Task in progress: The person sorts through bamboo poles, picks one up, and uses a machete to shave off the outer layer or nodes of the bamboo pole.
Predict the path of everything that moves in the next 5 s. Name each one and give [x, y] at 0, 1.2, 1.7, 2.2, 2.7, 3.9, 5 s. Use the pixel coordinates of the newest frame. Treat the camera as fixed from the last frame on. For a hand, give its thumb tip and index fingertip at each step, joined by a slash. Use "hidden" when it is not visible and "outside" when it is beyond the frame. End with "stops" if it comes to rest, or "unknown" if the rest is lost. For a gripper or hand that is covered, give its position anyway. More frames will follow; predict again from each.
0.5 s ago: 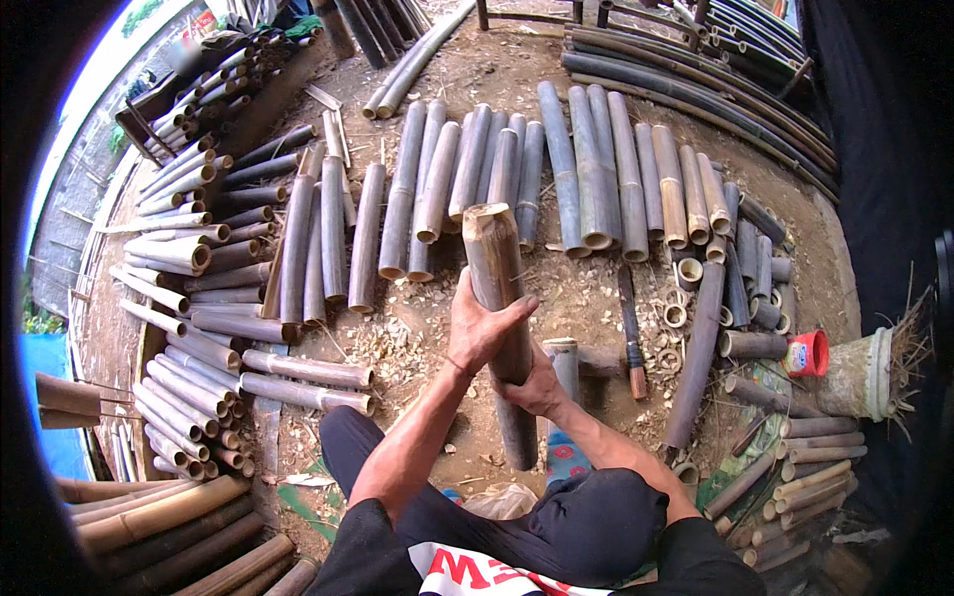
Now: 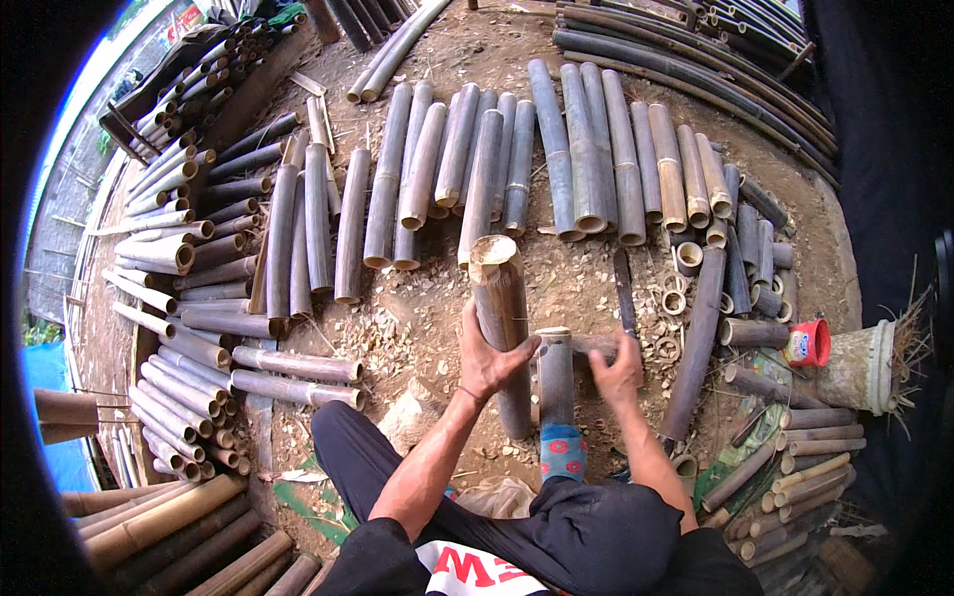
long dark bamboo pole: [505, 331] [554, 325] [554, 317] [548, 332] [553, 325] [544, 208] [544, 208]
machete with wooden handle: [626, 313] [684, 341] [676, 350] [619, 392] [616, 386] [835, 356] [617, 307]
left hand: [530, 340]/[489, 299] [526, 438]/[429, 359] [518, 445]/[432, 353] [536, 455]/[455, 373] [532, 446]/[435, 361] [513, 236]/[494, 218] [563, 331]/[560, 331]
right hand: [588, 357]/[614, 333] [668, 364]/[670, 346] [675, 382]/[674, 373] [637, 399]/[638, 389] [626, 393]/[628, 385] [835, 376]/[841, 368] [662, 529]/[679, 542]

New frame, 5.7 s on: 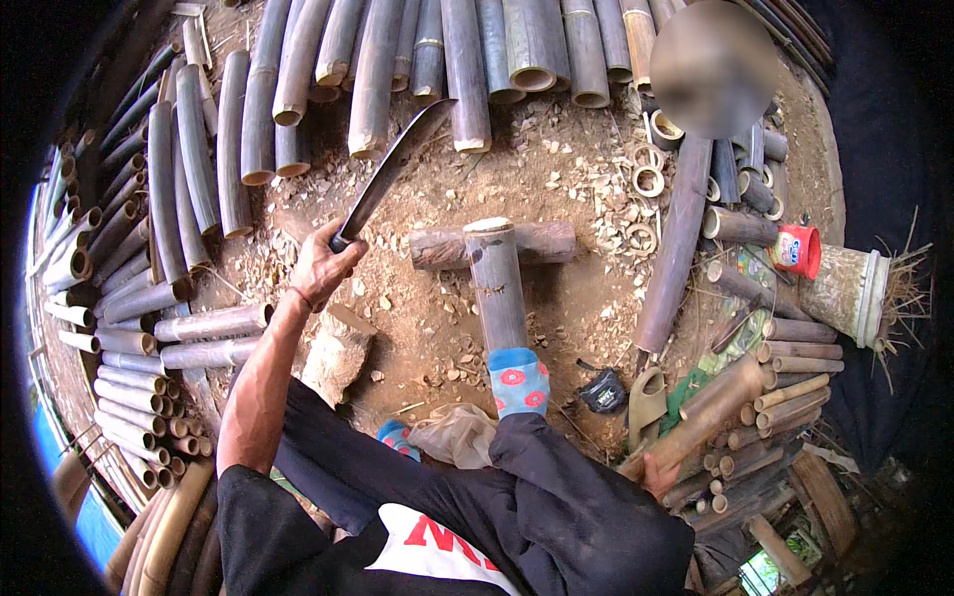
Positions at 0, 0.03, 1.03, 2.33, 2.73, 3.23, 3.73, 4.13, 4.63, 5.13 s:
machete with wooden handle: [376, 186] [378, 188] [382, 197] [414, 249] [413, 248] [410, 253] [423, 211] [428, 323] [425, 328] [422, 321]
wooden club with frayed end: [698, 423] [696, 414] [696, 326] [602, 218] [675, 186] [541, 265] [660, 218] [674, 245] [647, 250] [633, 256]
left hand: [365, 243]/[357, 241] [367, 242]/[358, 245] [370, 243]/[356, 245] [389, 261]/[355, 269] [389, 261]/[356, 268] [396, 266]/[355, 277] [399, 216]/[346, 209] [384, 347]/[376, 331] stops
right hand: [645, 454]/[668, 447] [643, 450]/[670, 438] [707, 362]/[676, 316] [602, 302]/[636, 207] [609, 244]/[642, 172] [585, 306]/[594, 228] [637, 293]/[661, 231] [646, 310]/[668, 251] [632, 312]/[650, 250] [625, 319]/[643, 256]

